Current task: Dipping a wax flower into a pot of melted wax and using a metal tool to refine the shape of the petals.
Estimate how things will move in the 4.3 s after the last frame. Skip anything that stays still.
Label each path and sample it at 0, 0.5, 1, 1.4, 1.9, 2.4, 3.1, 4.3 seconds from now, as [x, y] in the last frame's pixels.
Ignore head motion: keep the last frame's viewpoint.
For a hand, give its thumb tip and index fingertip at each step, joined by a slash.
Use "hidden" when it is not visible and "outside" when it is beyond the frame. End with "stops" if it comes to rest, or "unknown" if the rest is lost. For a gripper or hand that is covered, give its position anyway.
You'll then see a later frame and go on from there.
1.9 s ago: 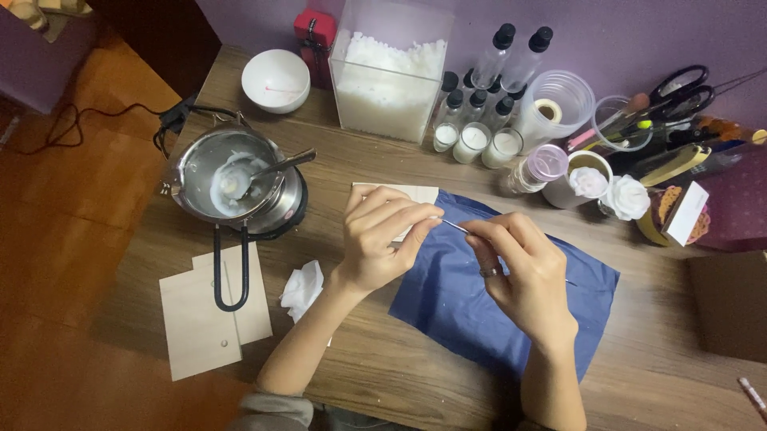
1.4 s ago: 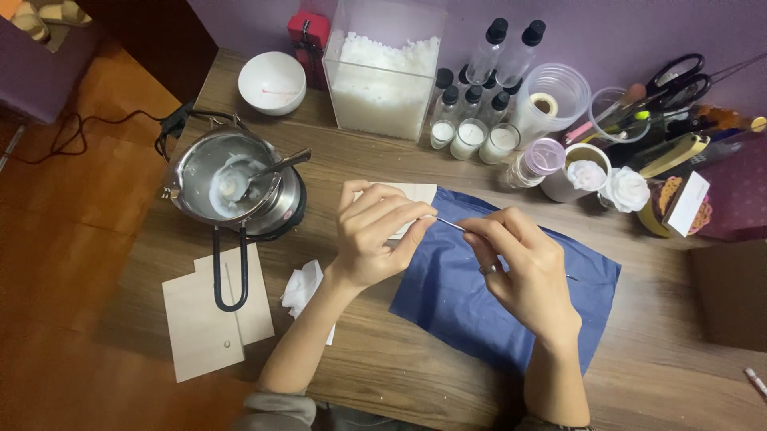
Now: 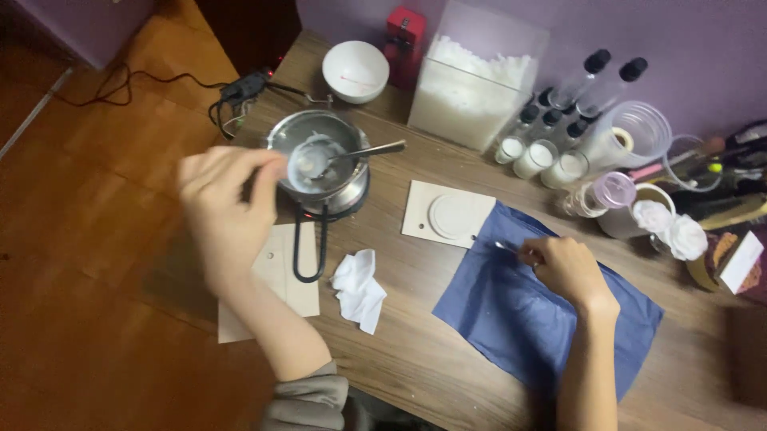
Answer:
thin metal sculpting tool: [536, 257] [521, 268] [573, 292] stops
small white wax petal: [284, 164] [282, 159] [446, 206] [483, 214] [522, 214] [517, 209] [508, 211] [519, 219]
left hand: [275, 155]/[280, 164] [281, 161]/[281, 154] [440, 208]/[443, 183] [478, 218]/[486, 211] [528, 225]/[530, 220] [518, 212]/[519, 217] [502, 214]/[504, 224] [510, 219]/[517, 227]
right hand: [539, 265]/[526, 262] [524, 271]/[517, 257] [444, 229]/[456, 211] [484, 220]/[489, 212] [527, 210]/[523, 207] [528, 206]/[516, 206] [515, 206]/[512, 210] [525, 214]/[520, 220]

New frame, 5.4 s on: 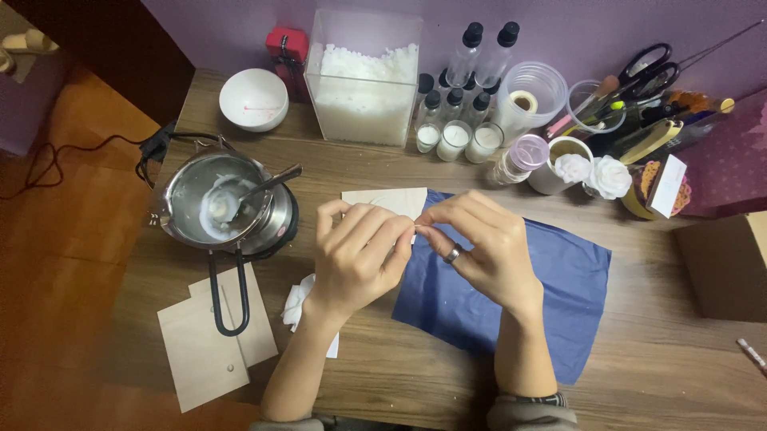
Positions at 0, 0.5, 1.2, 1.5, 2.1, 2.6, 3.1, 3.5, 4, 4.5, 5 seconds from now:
small white wax petal: [415, 224] [416, 224] [398, 193] [400, 205] [398, 203] [399, 205] [401, 208] [403, 206] [401, 205] [400, 197] [397, 203]
left hand: [409, 223]/[413, 228] [410, 223]/[413, 230] [393, 195]/[398, 200] [399, 206]/[401, 210] [397, 205]/[399, 210] [403, 208]/[404, 208] [404, 208]/[401, 217] [401, 210]/[400, 219] [402, 211]/[403, 217] [395, 204]/[400, 209] [393, 202]/[396, 199]
right hand: [420, 224]/[418, 226] [421, 223]/[420, 228] [396, 196]/[400, 191] [404, 203]/[404, 206] [406, 196]/[402, 201] [400, 202]/[400, 199] [408, 205]/[404, 211] [414, 199]/[401, 209] [400, 202]/[404, 210] [404, 195]/[399, 201] [396, 201]/[398, 205]

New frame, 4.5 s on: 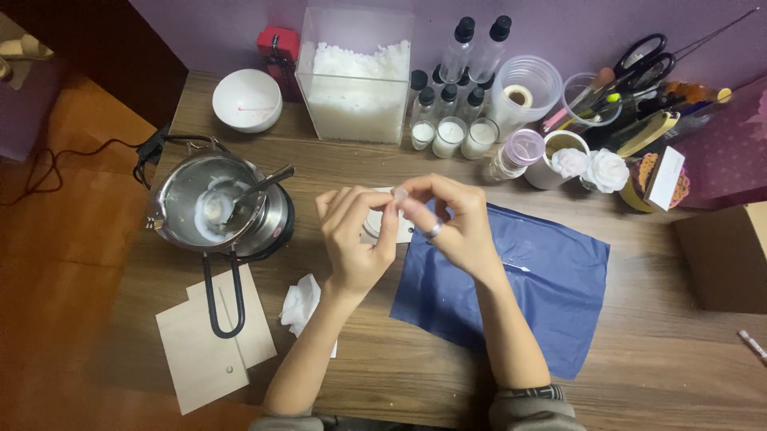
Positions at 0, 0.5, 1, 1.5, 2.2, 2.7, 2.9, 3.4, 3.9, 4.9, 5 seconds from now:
metal spoon: [256, 187] [256, 187] [256, 187] [256, 187] [256, 187] [256, 187] [256, 187] [214, 203] [215, 198] [263, 191] [263, 191]
right hand: [403, 193]/[398, 199] [395, 199]/[398, 203] [388, 208]/[390, 211] [388, 206]/[391, 210] [398, 198]/[398, 200] [400, 200]/[397, 208] [401, 197]/[400, 199] [225, 216]/[230, 212] [218, 193]/[222, 190] [411, 204]/[413, 205] [411, 207]/[415, 210]

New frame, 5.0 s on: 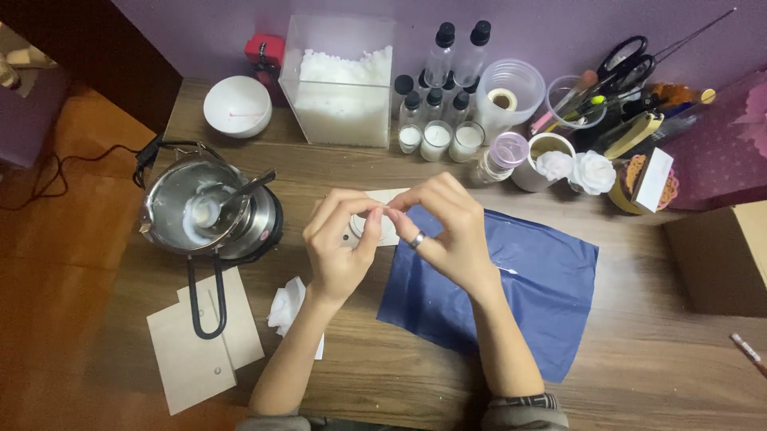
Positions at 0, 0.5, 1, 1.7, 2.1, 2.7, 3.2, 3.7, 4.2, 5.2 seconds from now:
small white wax petal: [383, 208] [380, 211] [376, 214] [381, 212] [385, 212] [380, 218] [384, 223] [386, 229] [388, 230] [384, 226]
left hand: [377, 206]/[384, 209] [373, 206]/[378, 205] [373, 212]/[378, 214] [382, 212]/[382, 218] [385, 212]/[382, 218] [378, 218]/[378, 229] [378, 224]/[380, 234] [381, 232]/[380, 246] [383, 233]/[382, 248] [383, 228]/[386, 234]
right hand: [386, 210]/[391, 212] [385, 207]/[389, 213] [379, 211]/[382, 214] [386, 210]/[385, 213] [390, 204]/[379, 214] [385, 208]/[384, 215] [384, 222]/[388, 225] [391, 220]/[389, 235] [390, 222]/[391, 233] [385, 220]/[388, 224]

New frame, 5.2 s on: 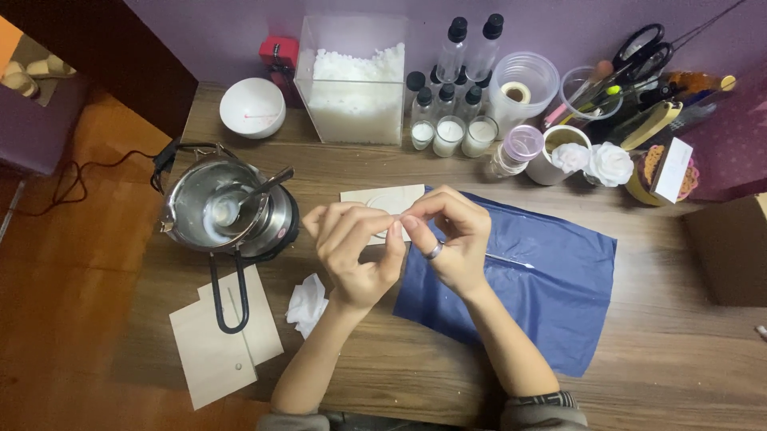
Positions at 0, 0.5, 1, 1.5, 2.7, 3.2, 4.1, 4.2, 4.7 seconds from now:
thin metal sculpting tool: [489, 254] [489, 254] [489, 254] [489, 254] [489, 254] [489, 254] [489, 254] [489, 254] [466, 263]
small white wax petal: [399, 219] [402, 214] [405, 218] [403, 217] [402, 223] [412, 221] [404, 198] [403, 200] [374, 191]
left hand: [398, 221]/[402, 227] [399, 211]/[405, 216] [403, 217]/[405, 226] [405, 217]/[405, 228] [394, 224]/[408, 215] [410, 225]/[413, 218] [400, 200]/[408, 190] [400, 201]/[404, 192] [368, 188]/[377, 172]
right hand: [400, 214]/[403, 217] [401, 213]/[404, 208] [412, 204]/[406, 220] [404, 210]/[409, 218] [402, 227]/[407, 218] [416, 216]/[412, 217] [460, 224]/[466, 220] [472, 239]/[475, 233] [482, 246]/[484, 245]

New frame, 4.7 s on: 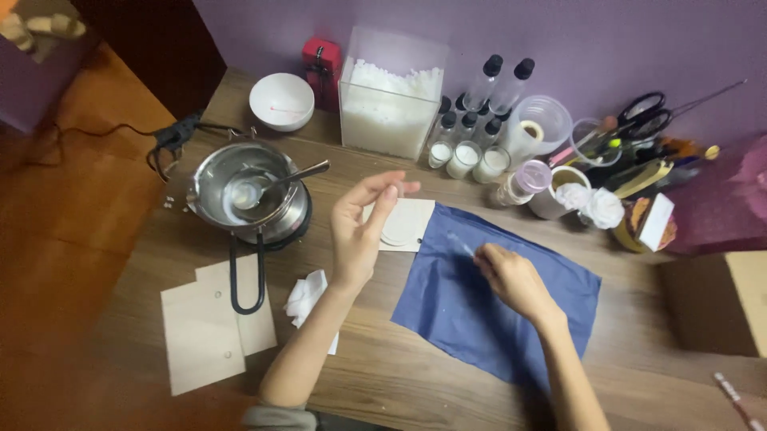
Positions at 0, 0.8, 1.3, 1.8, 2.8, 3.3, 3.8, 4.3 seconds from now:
thin metal sculpting tool: [485, 263] [464, 185] [451, 203] [445, 209] [448, 230] [463, 221] [459, 238] [451, 233]
small white wax petal: [399, 189] [401, 198] [407, 211] [412, 222] [412, 237] [415, 237] [407, 257] [398, 220]
left hand: [395, 185]/[404, 173] [397, 199]/[405, 184] [405, 213]/[415, 200] [415, 224]/[420, 209] [415, 233]/[429, 230] [409, 239]/[435, 229] [402, 264]/[423, 252] [396, 222]/[410, 218]
right hand: [478, 262]/[479, 261] [432, 227]/[425, 195] [422, 242]/[412, 207] [424, 246]/[410, 220] [423, 259]/[406, 242] [435, 262]/[416, 242] [427, 276]/[408, 258] [415, 239]/[403, 224]

